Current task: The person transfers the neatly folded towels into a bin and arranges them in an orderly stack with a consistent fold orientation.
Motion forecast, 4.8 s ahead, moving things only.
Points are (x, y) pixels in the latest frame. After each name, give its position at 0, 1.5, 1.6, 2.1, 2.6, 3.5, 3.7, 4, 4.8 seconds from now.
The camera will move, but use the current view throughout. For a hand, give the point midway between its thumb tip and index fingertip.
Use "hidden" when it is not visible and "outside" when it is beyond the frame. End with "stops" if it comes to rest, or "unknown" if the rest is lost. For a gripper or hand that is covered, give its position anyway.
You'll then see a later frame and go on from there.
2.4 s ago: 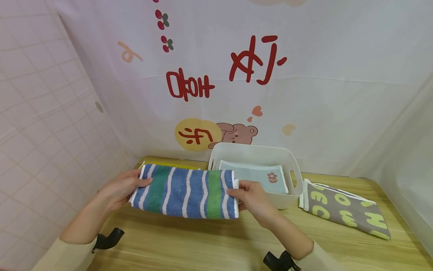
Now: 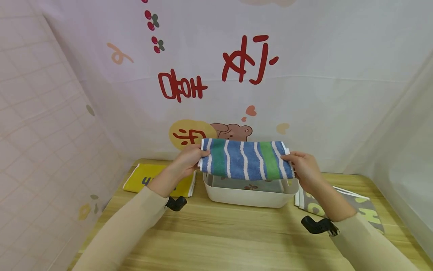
blue and green striped towel: (246, 160) (248, 173) stops
left hand: (211, 150) (218, 158) (218, 158) (220, 164) (222, 163) (230, 144) (232, 142) (236, 142) (275, 176)
right hand: (282, 156) (282, 170) (282, 170) (281, 172) (280, 177) (282, 159) (287, 160) (296, 161) (336, 180)

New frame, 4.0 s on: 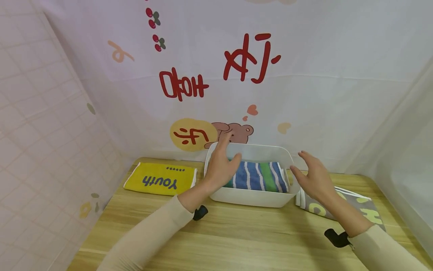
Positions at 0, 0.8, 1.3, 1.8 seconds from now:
left hand: (237, 141) (277, 175) (313, 196) (333, 200)
right hand: (297, 161) (338, 180) (362, 191) (378, 198)

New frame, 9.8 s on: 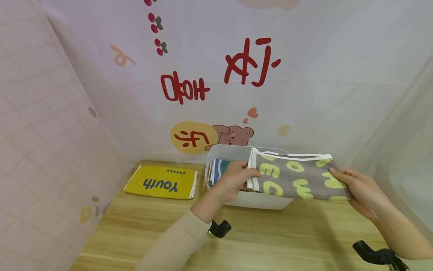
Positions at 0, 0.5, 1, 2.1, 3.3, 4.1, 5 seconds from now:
gray towel with yellow-green letters: (298, 176) (282, 167) (267, 162) (255, 170) (251, 178) stops
left hand: (262, 172) (248, 164) (237, 160) (224, 166) (221, 168) (223, 159) (197, 161)
right hand: (333, 173) (315, 163) (299, 158) (284, 166) unknown

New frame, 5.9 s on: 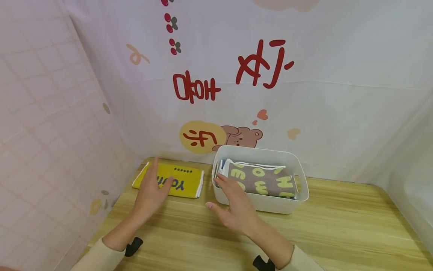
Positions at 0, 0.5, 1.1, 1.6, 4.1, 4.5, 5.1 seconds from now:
yellow Youth towel: (169, 181) (169, 181) (169, 181) (171, 179) (165, 206) stops
left hand: (163, 167) (149, 172) (149, 171) (144, 182) (137, 193) (141, 194) (142, 197)
right hand: (211, 192) (188, 203) (192, 193) (189, 198) (201, 205) (197, 206) (192, 209)

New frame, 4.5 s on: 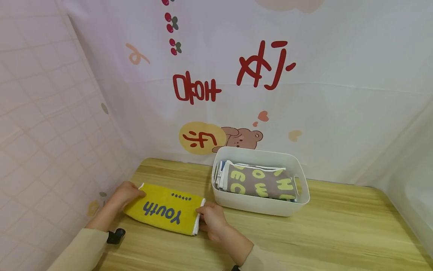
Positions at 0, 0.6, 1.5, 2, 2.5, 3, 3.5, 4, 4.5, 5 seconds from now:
yellow Youth towel: (166, 209) (164, 210) (163, 211) (163, 210) (172, 201) (194, 190) (217, 181) (234, 172) (246, 167) (255, 167)
left hand: (139, 196) (140, 199) (141, 199) (140, 196) (148, 186) (165, 176) (186, 168) (203, 159) (213, 155) (224, 159)
right hand: (196, 208) (192, 211) (191, 212) (193, 210) (204, 199) (229, 186) (254, 177) (270, 170) (281, 165) (288, 165)

